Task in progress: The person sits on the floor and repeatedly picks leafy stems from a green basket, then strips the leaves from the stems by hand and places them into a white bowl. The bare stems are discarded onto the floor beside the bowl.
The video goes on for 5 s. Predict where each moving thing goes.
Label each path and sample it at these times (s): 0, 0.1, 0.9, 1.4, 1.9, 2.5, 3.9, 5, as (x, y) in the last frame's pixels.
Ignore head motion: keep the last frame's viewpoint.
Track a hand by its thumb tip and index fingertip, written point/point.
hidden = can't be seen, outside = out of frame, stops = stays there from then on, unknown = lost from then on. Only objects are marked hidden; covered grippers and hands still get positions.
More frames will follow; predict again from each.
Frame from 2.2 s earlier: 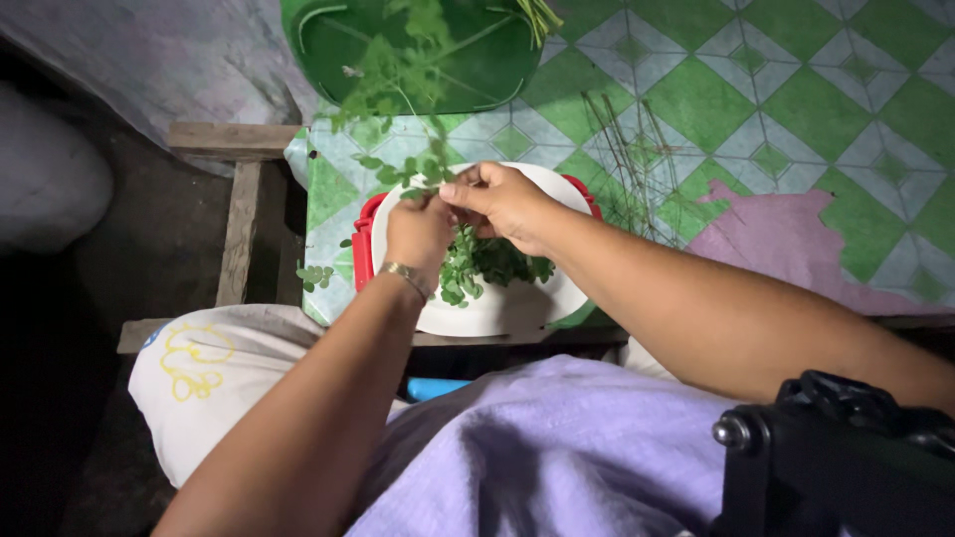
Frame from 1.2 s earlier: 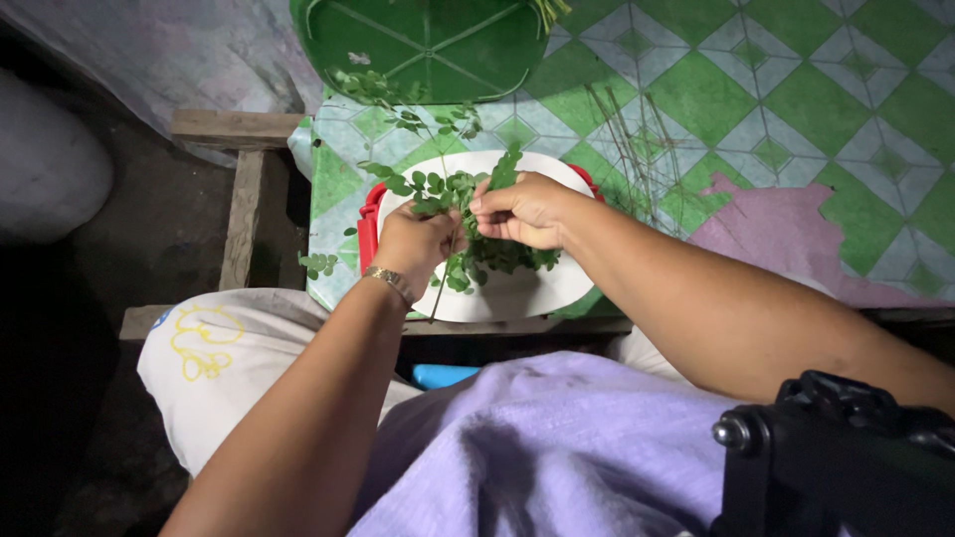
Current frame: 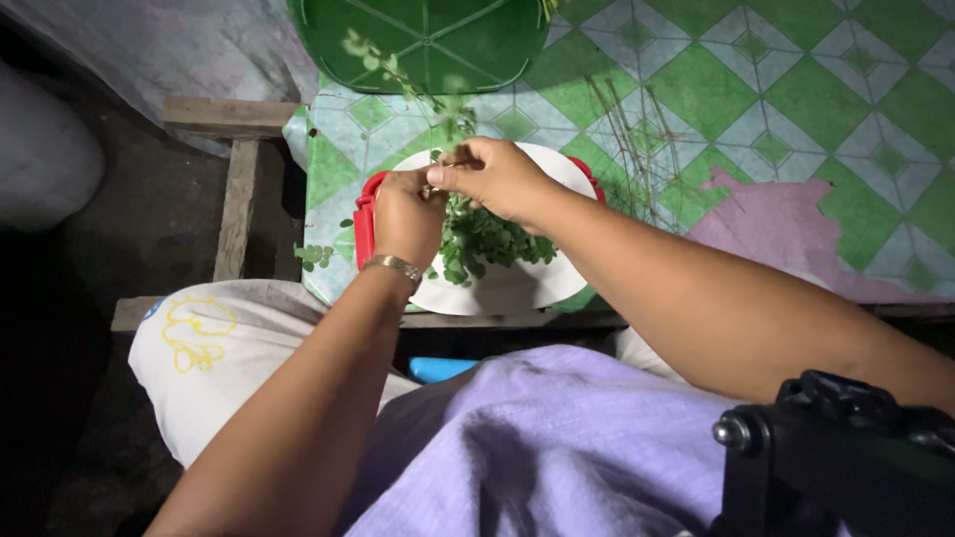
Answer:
leafy moringa stem: (440, 131) (447, 127) (441, 128) (448, 121) (502, 138) (452, 115) (511, 103) (477, 149)
left hand: (436, 193)/(439, 179) (437, 196)/(444, 179) (446, 196)/(438, 173) (452, 204)/(448, 184) (460, 183)/(459, 181) (451, 194)/(450, 199) (473, 205)/(472, 208) (450, 174)/(447, 167)
right hand: (441, 172)/(446, 168) (441, 173)/(445, 168) (444, 184)/(451, 171) (454, 191)/(457, 188) (469, 184)/(470, 184) (474, 189)/(478, 185) (489, 140)/(493, 144) (496, 162)/(498, 161)

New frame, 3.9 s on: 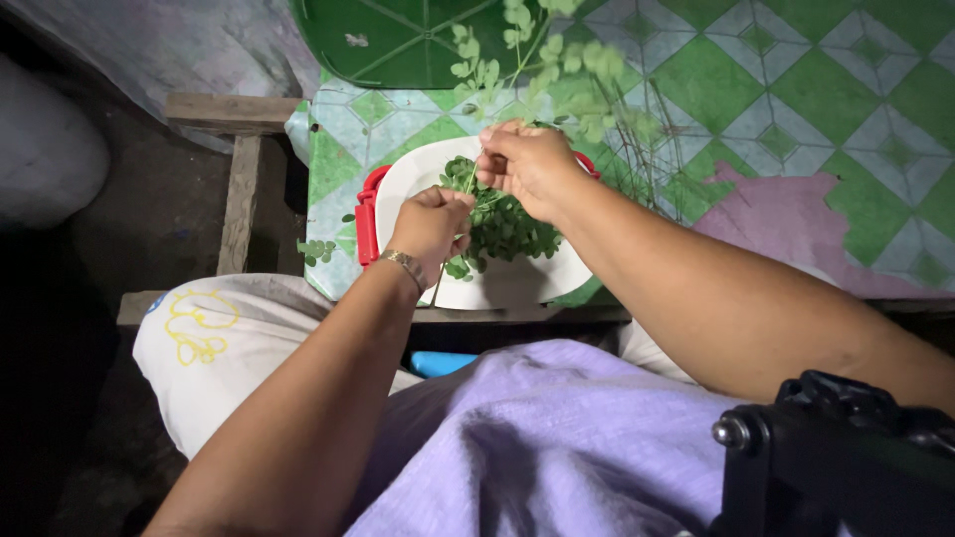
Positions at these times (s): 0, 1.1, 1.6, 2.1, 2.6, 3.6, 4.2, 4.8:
leafy moringa stem: (507, 97) (474, 143) (486, 148) (406, 145) (451, 127) (359, 121) (428, 127) (442, 126)
left hand: (470, 200)/(470, 203) (447, 170)/(445, 163) (461, 183)/(458, 169) (392, 179)/(383, 172) (472, 160)/(470, 160) (389, 161)/(398, 166) (451, 151)/(460, 163) (443, 137)/(454, 146)
right hand: (486, 134)/(490, 139) (493, 156)/(495, 156) (479, 172)/(482, 170) (533, 154)/(538, 150) (485, 152)/(485, 152) (514, 166)/(516, 160) (515, 143)/(513, 145) (583, 131)/(606, 118)

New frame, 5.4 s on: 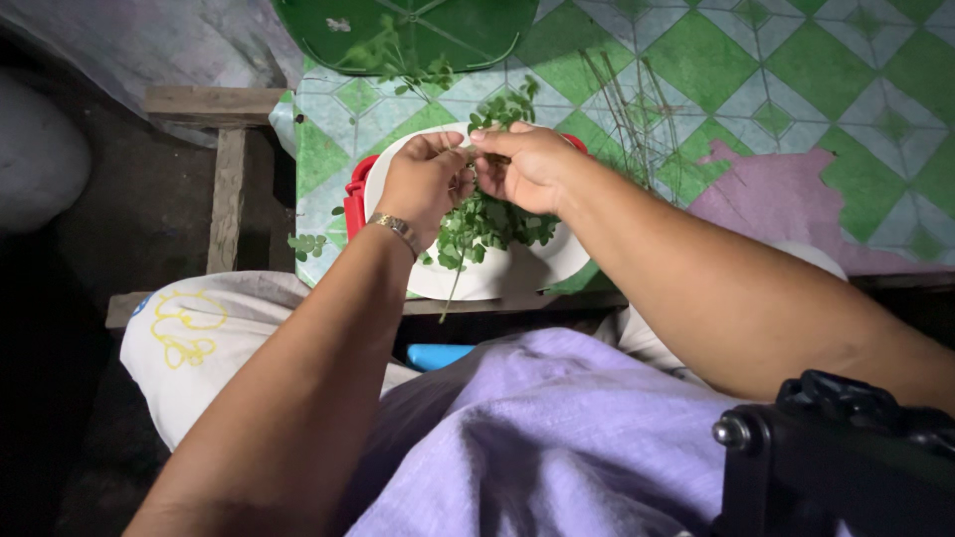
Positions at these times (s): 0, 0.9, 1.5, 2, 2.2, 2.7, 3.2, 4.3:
leafy moringa stem: (451, 127) (401, 126) (460, 115) (475, 123) (479, 132) (412, 136) (446, 175) (387, 163)
left hand: (460, 150)/(460, 144) (441, 173)/(432, 164) (454, 150)/(455, 156) (469, 164)/(470, 166) (465, 164)/(466, 166) (405, 150)/(400, 154) (441, 163)/(444, 164) (376, 150)/(377, 150)
right hand: (476, 136)/(484, 137) (520, 153)/(523, 148) (505, 121)/(502, 127) (475, 143)/(484, 148) (478, 151)/(480, 151) (500, 159)/(505, 157) (467, 171)/(460, 125) (490, 166)/(494, 158)

